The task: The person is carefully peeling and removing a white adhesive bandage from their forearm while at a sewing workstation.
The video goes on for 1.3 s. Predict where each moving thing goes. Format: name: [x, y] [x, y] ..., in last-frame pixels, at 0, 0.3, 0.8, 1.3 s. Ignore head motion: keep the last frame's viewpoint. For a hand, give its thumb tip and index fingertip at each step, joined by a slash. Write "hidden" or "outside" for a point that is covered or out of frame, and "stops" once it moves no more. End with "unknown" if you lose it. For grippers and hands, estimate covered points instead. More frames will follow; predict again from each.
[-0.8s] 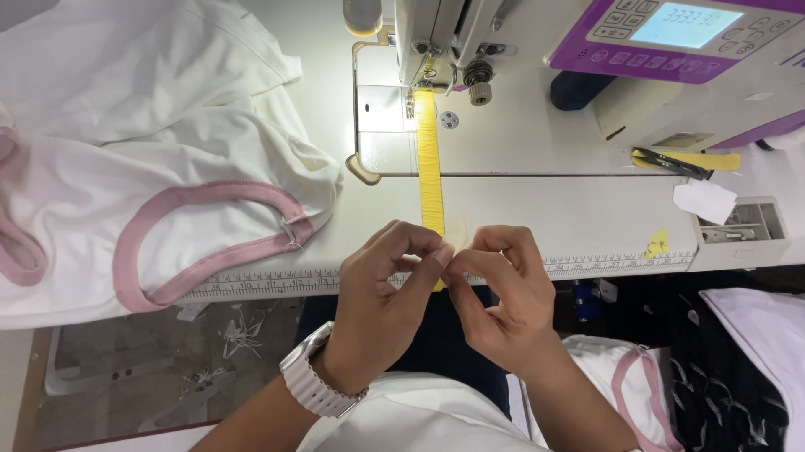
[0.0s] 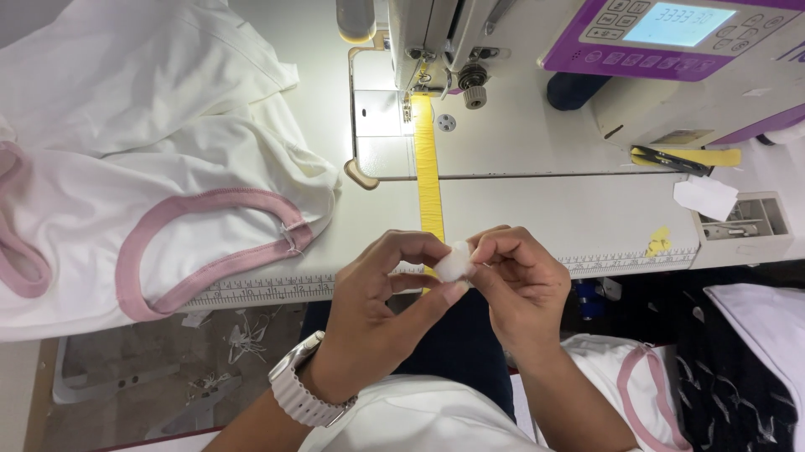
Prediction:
left hand: [457, 287]/[446, 258] [440, 266]/[440, 254] [446, 264]/[445, 258] [441, 270]/[433, 270]
right hand: [464, 264]/[478, 263] [458, 290]/[467, 295] [450, 273]/[456, 279] [459, 249]/[460, 245]

